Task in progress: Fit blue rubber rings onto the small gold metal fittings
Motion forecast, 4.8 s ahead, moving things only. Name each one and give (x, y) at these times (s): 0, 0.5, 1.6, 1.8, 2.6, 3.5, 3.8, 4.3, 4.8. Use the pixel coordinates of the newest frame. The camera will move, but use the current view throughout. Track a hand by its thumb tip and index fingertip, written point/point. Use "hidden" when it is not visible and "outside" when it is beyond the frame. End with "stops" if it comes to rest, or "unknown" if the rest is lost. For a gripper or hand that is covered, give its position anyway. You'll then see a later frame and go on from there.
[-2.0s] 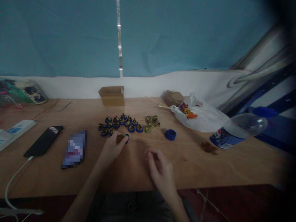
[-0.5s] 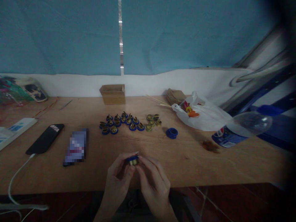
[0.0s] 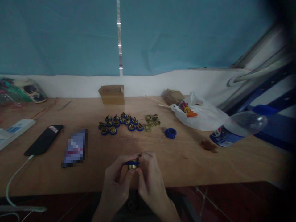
gold metal fitting: (133, 166) (137, 160) (135, 149) (144, 143) (134, 155) (137, 167) (138, 167) (139, 169) (111, 162)
blue rubber ring: (132, 163) (138, 163) (133, 158) (125, 155) (141, 164) (133, 175) (134, 177) (138, 180) hidden
left hand: (133, 168)/(136, 159) (130, 164)/(135, 160) (132, 159)/(129, 158) (128, 155)/(122, 158) (130, 151)/(138, 155) (137, 159)/(134, 171) (136, 159)/(134, 174) (136, 160)/(135, 174) (109, 156)/(112, 156)
right hand: (141, 168)/(137, 161) (143, 165)/(137, 158) (141, 160)/(140, 147) (148, 155)/(149, 143) (142, 168)/(138, 159) (140, 172)/(139, 179) (140, 173)/(144, 183) (141, 173)/(147, 183) (170, 146)/(169, 151)

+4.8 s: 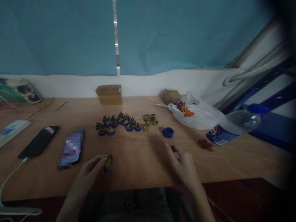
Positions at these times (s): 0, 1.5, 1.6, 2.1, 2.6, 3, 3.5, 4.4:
gold metal fitting: (108, 162) (130, 161) (131, 161) (133, 162) (139, 164) (147, 150) (162, 124) (163, 123)
blue rubber ring: hidden (170, 128) (169, 130) (168, 133) (169, 135) (169, 135) (169, 135) hidden
stack of blue rubber rings: (168, 133) (168, 133) (168, 133) (168, 133) (168, 133) (168, 133) (168, 133) (170, 143)
left hand: (106, 157)/(109, 156) (131, 164)/(131, 158) (131, 164)/(131, 158) (136, 166)/(135, 158) (138, 170)/(139, 157) (139, 170)/(137, 154) (134, 172)/(137, 165) (130, 168)/(135, 165)
right hand: (167, 146)/(166, 150) (172, 124)/(171, 126) (171, 126)/(170, 128) (167, 139)/(166, 137) (139, 166)/(137, 161) (150, 149)/(148, 150) (162, 119)/(165, 120) (170, 145)/(167, 143)

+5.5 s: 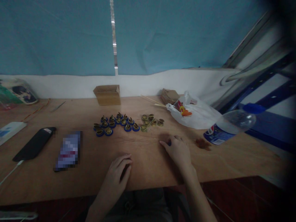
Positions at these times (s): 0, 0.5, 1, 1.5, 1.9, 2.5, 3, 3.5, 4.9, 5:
gold metal fitting: (108, 131) (108, 131) (108, 131) (108, 131) (108, 131) (109, 131) (111, 136) (126, 156) (133, 181) (132, 178)
blue rubber ring: (109, 133) (109, 133) (109, 133) (109, 133) (109, 133) (111, 132) (113, 137) (130, 156) (133, 173) (133, 170)
stack of blue rubber rings: (170, 144) (174, 146) (174, 145) (178, 150) (178, 150) (178, 149) (178, 151) stops
left hand: (127, 168)/(133, 165) (127, 167)/(133, 165) (127, 167)/(133, 165) (127, 168)/(133, 165) (127, 166)/(132, 164) (111, 131)/(110, 129) (113, 135)/(112, 135) (125, 159)/(123, 145) (139, 191)/(135, 170) (137, 186)/(135, 167)
right hand: (163, 141)/(168, 144) (168, 140)/(171, 144) (166, 136)/(164, 137) (153, 143)/(147, 131) (158, 143)/(151, 136) (179, 148)/(176, 143) (176, 149)/(172, 144) (136, 161)/(135, 152) (142, 175)/(141, 175) (142, 173)/(141, 175)

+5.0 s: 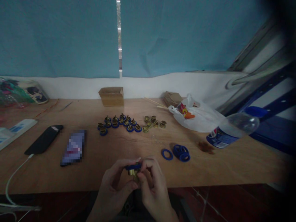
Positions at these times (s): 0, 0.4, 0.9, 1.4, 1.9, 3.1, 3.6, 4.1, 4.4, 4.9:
gold metal fitting: (133, 173) (133, 169) (129, 161) (134, 161) (142, 163) (150, 152) (138, 162) (137, 162) (122, 150) (132, 157)
blue rubber ring: (134, 166) (134, 164) (128, 164) (132, 170) (138, 169) (155, 138) stops
left hand: (137, 183)/(136, 164) (139, 181)/(138, 161) (131, 171)/(129, 153) (130, 166)/(130, 166) (135, 164)/(136, 163) (141, 151)/(145, 146) (134, 155)/(138, 152) (136, 162)/(140, 157) (119, 148)/(121, 146) (133, 160)/(134, 153)
right hand: (142, 171)/(141, 172) (143, 167)/(140, 165) (137, 171)/(132, 169) (140, 161)/(138, 157) (147, 163)/(143, 162) (151, 154)/(157, 162) (137, 170)/(140, 171) (139, 166)/(143, 175) (152, 162)/(153, 174) (163, 141)/(161, 143)

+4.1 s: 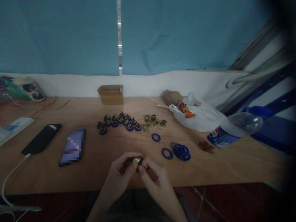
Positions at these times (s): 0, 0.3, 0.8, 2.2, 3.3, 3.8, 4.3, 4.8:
gold metal fitting: (137, 162) (122, 150) (132, 157) (168, 127) stops
blue rubber ring: (156, 138) (156, 138) (156, 138) (156, 138) (184, 148) hidden hidden hidden
gold metal fitting: (138, 126) (138, 126) (138, 126) (138, 126) (138, 126) (138, 125) (131, 119) (130, 122)
blue rubber ring: (138, 128) (138, 128) (138, 128) (138, 128) (138, 128) (137, 128) (128, 120) (128, 125)
left hand: (137, 162)/(141, 157) (119, 148)/(121, 145) (134, 160)/(134, 152) (129, 167)/(130, 155) (130, 166)/(130, 155) (128, 165)/(130, 156) (131, 118)/(135, 119) (128, 118)/(132, 122)
right hand: (140, 166)/(143, 176) (153, 162)/(154, 174) (163, 140)/(162, 142) (165, 130)/(167, 125) (177, 143)/(179, 138) (140, 123)/(139, 123) (135, 120)/(133, 121) (133, 128)/(129, 125)

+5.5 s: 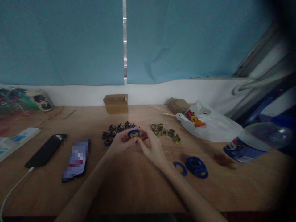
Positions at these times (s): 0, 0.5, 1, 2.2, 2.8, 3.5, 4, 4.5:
gold metal fitting: (134, 135) (135, 135) (136, 139) (135, 137) (135, 135) (140, 135) (141, 131) (138, 138)
blue rubber ring: (133, 131) (135, 131) (134, 135) (136, 134) (135, 135) (136, 138) (127, 134) hidden
left hand: (137, 138)/(138, 129) (139, 141)/(140, 130) (141, 145)/(141, 132) (140, 144)/(141, 132) (139, 142)/(139, 133) (136, 135)/(133, 134) (132, 131)/(129, 130) (138, 135)/(140, 140)
right hand: (138, 138)/(137, 131) (139, 137)/(139, 130) (139, 136)/(140, 134) (139, 138)/(141, 134) (140, 140)/(139, 140) (140, 133)/(142, 138) (145, 128)/(149, 133) (136, 143)/(140, 144)

